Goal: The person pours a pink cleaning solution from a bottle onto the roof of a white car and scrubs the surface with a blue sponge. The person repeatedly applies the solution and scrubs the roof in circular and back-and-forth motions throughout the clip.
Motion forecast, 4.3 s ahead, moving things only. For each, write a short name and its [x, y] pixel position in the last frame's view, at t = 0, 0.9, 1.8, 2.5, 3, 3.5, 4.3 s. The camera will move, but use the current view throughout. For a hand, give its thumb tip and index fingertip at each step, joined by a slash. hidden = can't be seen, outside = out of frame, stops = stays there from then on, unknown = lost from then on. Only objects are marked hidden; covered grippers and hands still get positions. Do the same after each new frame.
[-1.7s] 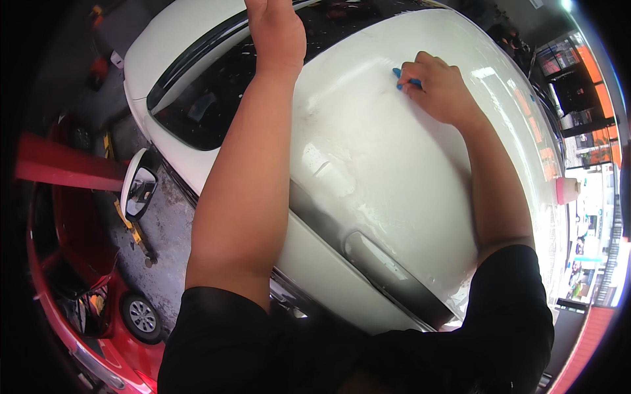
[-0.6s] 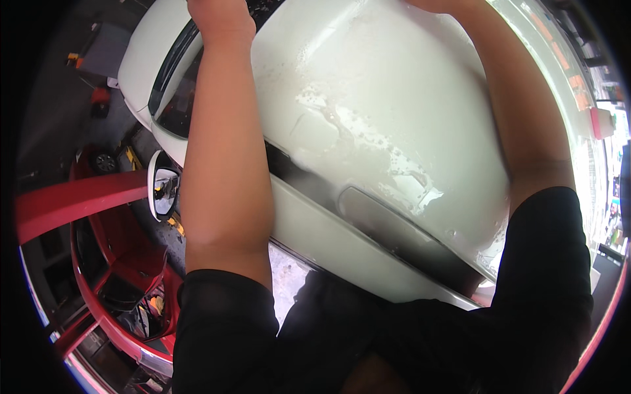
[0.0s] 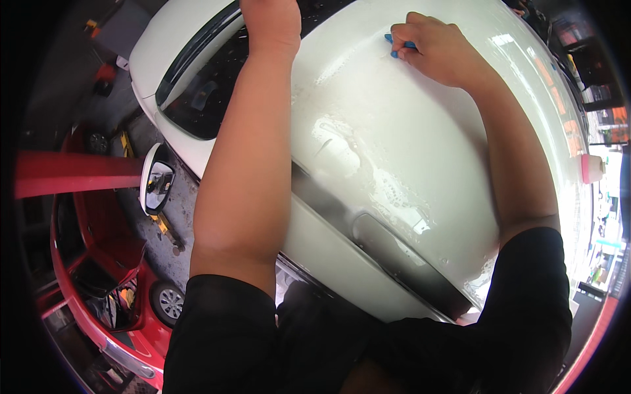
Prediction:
blue sponge: [399, 45] [396, 14] [403, 9] [402, 8] [398, 15] [396, 14] hidden
right hand: [410, 40]/[411, 39] [405, 13]/[397, 10] [408, 4]/[407, 4] [392, 0]/outside [391, 5]/[393, 3] outside outside

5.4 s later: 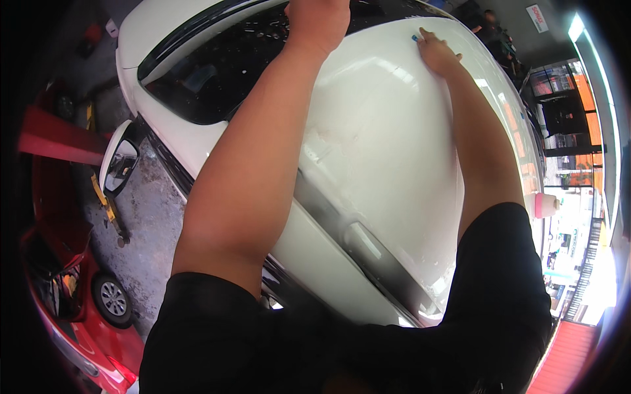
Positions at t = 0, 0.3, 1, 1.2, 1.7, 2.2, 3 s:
blue sponge: [416, 39] [330, 85] [419, 45] [354, 68] [401, 51] [481, 80] [409, 105]
right hand: [411, 39]/[411, 25] [347, 79]/[336, 53] [412, 48]/[411, 35] [361, 76]/[353, 50] [404, 54]/[403, 37] [476, 78]/[478, 69] [416, 115]/[409, 85]

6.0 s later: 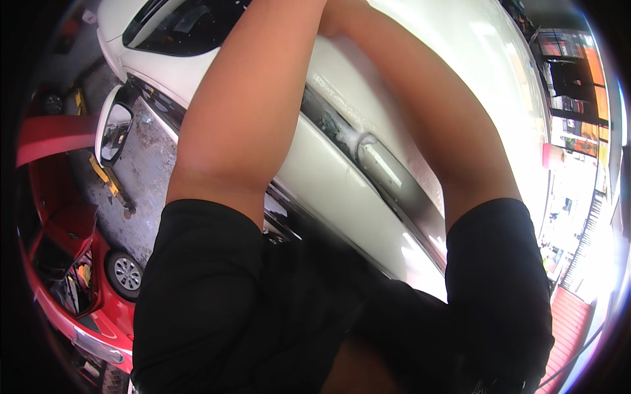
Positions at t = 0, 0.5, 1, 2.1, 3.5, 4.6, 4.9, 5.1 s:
blue sponge: hidden [350, 99] [453, 201] [447, 208] [503, 178] [480, 227] [479, 230] [508, 155]
right hand: [287, 3]/outside [366, 110]/[346, 78] [501, 220]/[515, 187] [536, 196]/[538, 180] [538, 192]/[537, 179] [554, 216]/[555, 203] [555, 215]/[558, 204] [557, 208]/[559, 197]

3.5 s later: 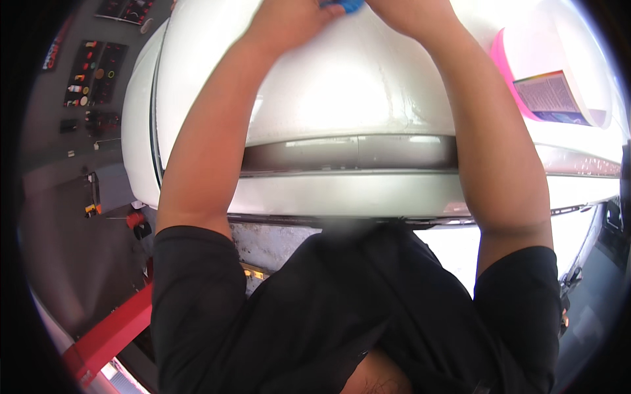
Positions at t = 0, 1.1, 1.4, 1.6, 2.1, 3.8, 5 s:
blue sponge: [345, 5] [436, 60] [437, 64] outside outside [399, 4] hidden
left hand: [342, 8]/outside [417, 57]/[425, 53] [424, 71]/[429, 58] outside [346, 1]/outside outside [429, 35]/[432, 40]

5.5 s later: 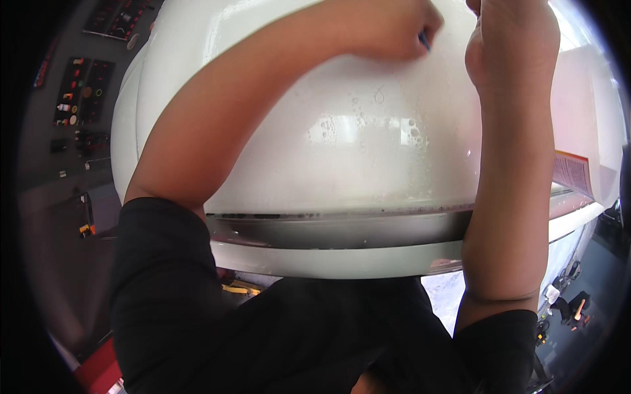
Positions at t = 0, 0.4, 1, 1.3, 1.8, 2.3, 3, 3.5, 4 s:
blue sponge: [424, 39] [439, 49] [344, 19] [295, 13] [326, 46] [344, 132] [314, 137] [233, 54] [299, 128]
left hand: [401, 28]/[400, 31] [445, 71]/[441, 63] [331, 13]/[314, 12] [336, 36]/[321, 34] [333, 62]/[321, 54] [345, 115]/[333, 106] [307, 112]/[297, 103] [264, 61]/[251, 62] [294, 106]/[279, 98]

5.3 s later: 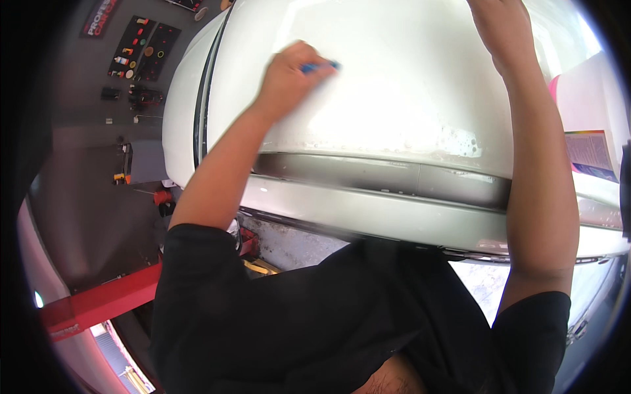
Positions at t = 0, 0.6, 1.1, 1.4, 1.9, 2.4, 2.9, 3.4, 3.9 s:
blue sponge: [318, 67] [359, 84] [364, 105] [433, 103] [273, 136] [469, 140] [225, 113] [380, 31] [321, 63]
left hand: [334, 74]/[321, 72] [369, 84]/[352, 78] [365, 96]/[353, 88] [429, 103]/[418, 90] [291, 148]/[298, 84] [463, 151]/[492, 116] [229, 106]/[228, 86] [387, 43]/[375, 15] [309, 63]/[297, 41]

